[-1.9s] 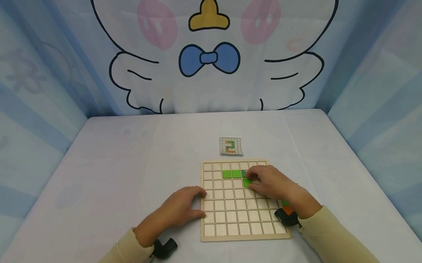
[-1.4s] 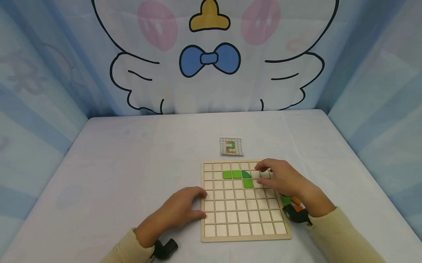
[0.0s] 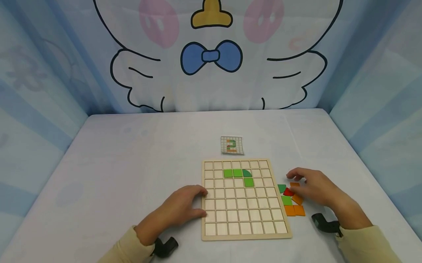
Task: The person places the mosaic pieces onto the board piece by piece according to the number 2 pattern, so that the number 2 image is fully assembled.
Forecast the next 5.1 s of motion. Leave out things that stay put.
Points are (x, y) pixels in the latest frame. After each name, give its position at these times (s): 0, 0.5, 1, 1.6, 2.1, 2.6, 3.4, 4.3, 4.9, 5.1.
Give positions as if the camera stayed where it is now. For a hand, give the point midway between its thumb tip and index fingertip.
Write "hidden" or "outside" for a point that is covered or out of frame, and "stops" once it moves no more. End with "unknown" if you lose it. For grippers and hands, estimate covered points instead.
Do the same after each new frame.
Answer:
dark green quarter-circle tile: (282, 188) (282, 188) (282, 187) (282, 186) (282, 184) (283, 183) (280, 182) (268, 185) (259, 189) (256, 190)
right hand: (287, 182) (281, 186) (280, 186) (278, 185) (278, 184) (279, 182) (276, 181) (264, 184) (257, 187) (253, 188)

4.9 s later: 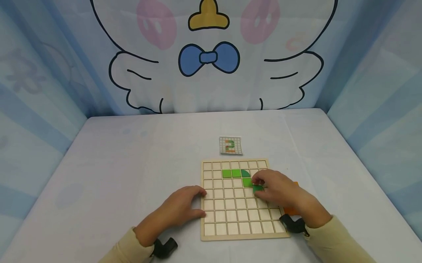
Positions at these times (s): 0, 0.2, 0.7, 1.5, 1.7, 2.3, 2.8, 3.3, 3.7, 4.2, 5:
dark green quarter-circle tile: (258, 188) (254, 190) (251, 191) (248, 192) stops
right hand: (255, 187) (252, 188) (249, 189) (247, 189) (246, 189) (249, 189) (250, 187) (258, 180) (272, 175) (286, 175) (292, 181)

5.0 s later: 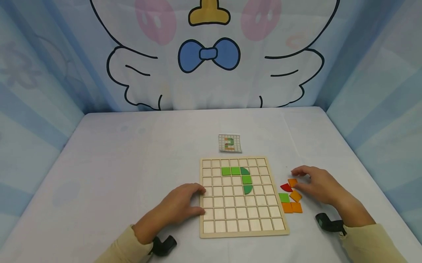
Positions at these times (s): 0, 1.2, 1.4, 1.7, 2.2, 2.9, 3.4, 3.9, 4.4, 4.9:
orange square tile: (293, 183) (288, 178) (287, 176) (281, 175) (265, 178) (247, 183) (240, 184) (237, 186) stops
right hand: (291, 179) (285, 177) (284, 175) (278, 174) (263, 176) (246, 181) (238, 182) (237, 184) stops

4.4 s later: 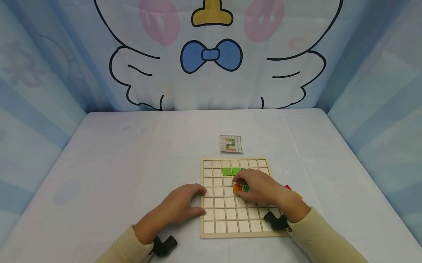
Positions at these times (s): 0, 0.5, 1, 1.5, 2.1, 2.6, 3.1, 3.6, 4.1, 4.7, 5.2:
right hand: (238, 187) (239, 187) (238, 188) (240, 189) (241, 189) (258, 179) (280, 182) (284, 185) (283, 184) stops

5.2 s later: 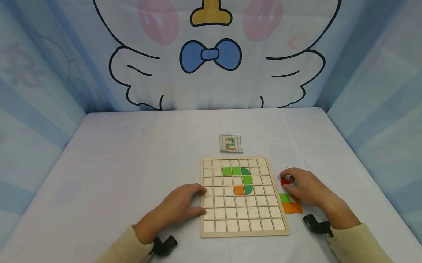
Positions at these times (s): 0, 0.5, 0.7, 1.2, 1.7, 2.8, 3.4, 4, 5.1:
red quarter-circle tile: (284, 181) (284, 181) (284, 181) (283, 181) (283, 181) (262, 176) (243, 180) (231, 185) (228, 189)
right hand: (281, 181) (282, 181) (282, 181) (283, 181) (282, 180) (262, 175) (244, 179) (231, 183) (229, 188)

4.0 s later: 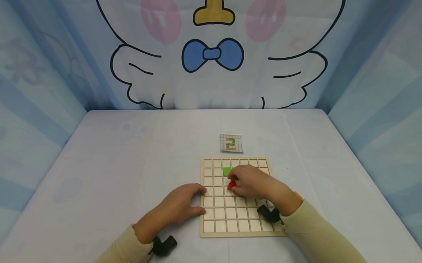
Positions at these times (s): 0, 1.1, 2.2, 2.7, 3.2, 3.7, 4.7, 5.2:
right hand: (231, 183) (229, 188) (230, 188) (229, 191) (232, 188) (242, 183) (282, 182) (290, 189)

